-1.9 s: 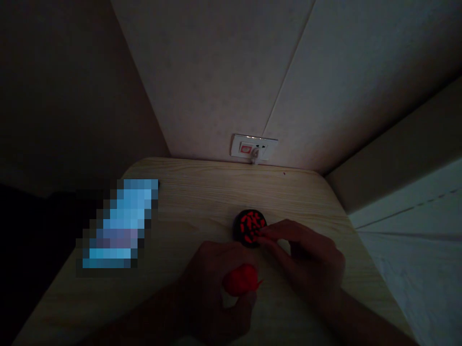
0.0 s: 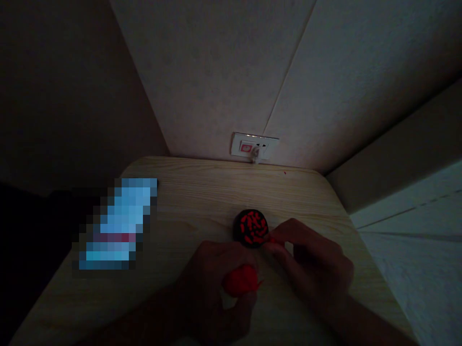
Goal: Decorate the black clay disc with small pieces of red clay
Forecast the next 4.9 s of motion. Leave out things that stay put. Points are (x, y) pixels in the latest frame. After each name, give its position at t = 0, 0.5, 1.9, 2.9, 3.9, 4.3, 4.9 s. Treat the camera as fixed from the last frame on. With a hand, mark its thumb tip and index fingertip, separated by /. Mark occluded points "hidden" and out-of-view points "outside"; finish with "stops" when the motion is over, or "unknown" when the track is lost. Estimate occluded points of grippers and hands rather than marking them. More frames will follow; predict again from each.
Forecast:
small piece of red clay: (274, 243) (264, 240) (274, 244) (264, 240) (266, 232) (270, 237) (263, 231)
right hand: (266, 244)/(268, 241) (267, 245)/(270, 244) (269, 247)/(269, 252) (261, 246)/(265, 246) (267, 237)/(266, 233) (268, 238)/(271, 245) (267, 236)/(265, 229)

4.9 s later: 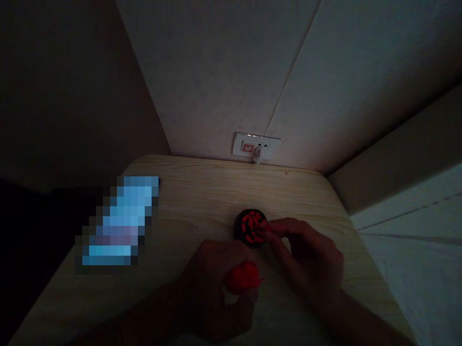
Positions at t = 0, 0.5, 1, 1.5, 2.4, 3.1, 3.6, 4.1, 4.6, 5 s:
small piece of red clay: (263, 231) (260, 227) (268, 234) (261, 233) (267, 234) (265, 230) (265, 231) (266, 234) (263, 227) (254, 228)
right hand: (267, 236)/(266, 229) (263, 232)/(261, 230) (263, 235)/(269, 238) (265, 238)/(260, 233) (264, 243)/(264, 233) (267, 235)/(265, 231) (267, 234)/(264, 237) (265, 238)/(265, 236) (269, 236)/(261, 228) (258, 236)/(253, 231)

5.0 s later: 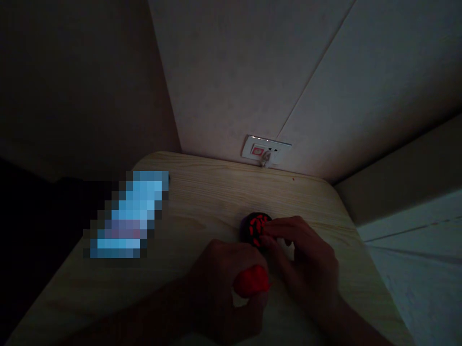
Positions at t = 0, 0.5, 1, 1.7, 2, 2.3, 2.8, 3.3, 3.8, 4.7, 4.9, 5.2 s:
right hand: (266, 240)/(263, 235) (262, 239)/(257, 232) (261, 239)/(258, 233) (270, 247)/(261, 238) (268, 247)/(257, 239) (270, 247)/(258, 239) (269, 246)/(257, 237) (274, 251)/(257, 239) (277, 248)/(262, 234) (280, 249)/(265, 242) (280, 247)/(265, 238) (276, 247)/(262, 235)

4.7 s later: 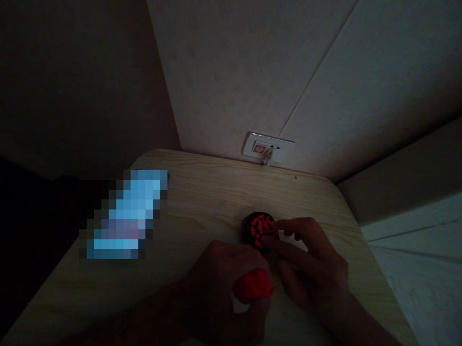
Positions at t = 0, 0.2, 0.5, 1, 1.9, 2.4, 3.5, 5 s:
lump of red clay: (253, 285) (253, 285) (253, 286) (253, 286) (253, 285) (253, 285) (254, 285) (238, 257)
left hand: (260, 296)/(268, 290) (260, 298)/(269, 290) (260, 296)/(268, 290) (261, 297)/(270, 291) (259, 298)/(267, 290) (259, 297)/(268, 292) (259, 296)/(270, 289) (252, 262)/(254, 260)
right hand: (282, 250)/(267, 243) (282, 248)/(267, 239) (278, 247)/(264, 235) (279, 247)/(264, 235) (282, 251)/(265, 243) (285, 245)/(270, 233) (285, 247)/(270, 243) (305, 216)/(292, 211)

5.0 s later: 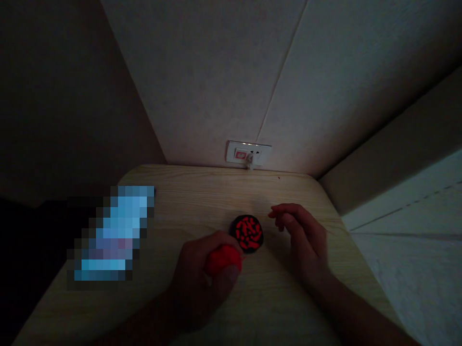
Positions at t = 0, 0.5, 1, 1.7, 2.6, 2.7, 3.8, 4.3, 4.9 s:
lump of red clay: (224, 260) (213, 240) (230, 275) (232, 308) (224, 295) (225, 292) (227, 277) (230, 274) (236, 277)
left hand: (236, 264)/(239, 262) (226, 233)/(221, 232) (244, 288)/(248, 273) (236, 326)/(237, 278) (244, 309)/(242, 293) (243, 308)/(240, 291) (239, 283)/(240, 268) (239, 279)/(245, 265) (242, 286)/(251, 276)
right hand: (284, 214)/(273, 211) (282, 218)/(272, 213) (255, 291)/(249, 271) outside/(247, 292) (257, 302)/(243, 293) (255, 296)/(244, 288) (250, 290)/(245, 282) (254, 276)/(248, 272) (247, 277)/(247, 276)

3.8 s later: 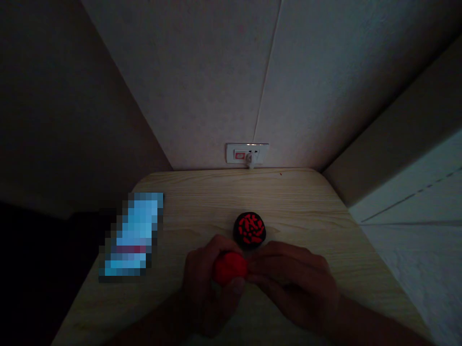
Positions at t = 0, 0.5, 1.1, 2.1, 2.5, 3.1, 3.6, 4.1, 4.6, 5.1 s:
lump of red clay: (230, 268) (233, 266) (240, 269) (235, 266) (234, 270) (234, 280) (233, 280) (234, 278) (239, 282) (241, 285)
small piece of red clay: hidden hidden hidden hidden hidden (253, 267) (260, 246) (266, 228) (270, 221) (275, 207)
left hand: (242, 274)/(242, 260) (242, 271)/(247, 257) (246, 277)/(252, 267) (247, 264)/(251, 265) (246, 265)/(249, 271) (245, 272)/(245, 285) (244, 274)/(245, 284) (244, 274)/(247, 284) (247, 280)/(250, 287) (248, 283)/(252, 292)
right hand: (252, 279)/(246, 271) (255, 267)/(248, 263) (251, 269)/(250, 268) (252, 267)/(250, 267) (250, 271)/(253, 275) (256, 266)/(258, 274) (286, 240)/(284, 258) (268, 232)/(264, 229) (268, 223)/(274, 223) (275, 208)/(272, 200)

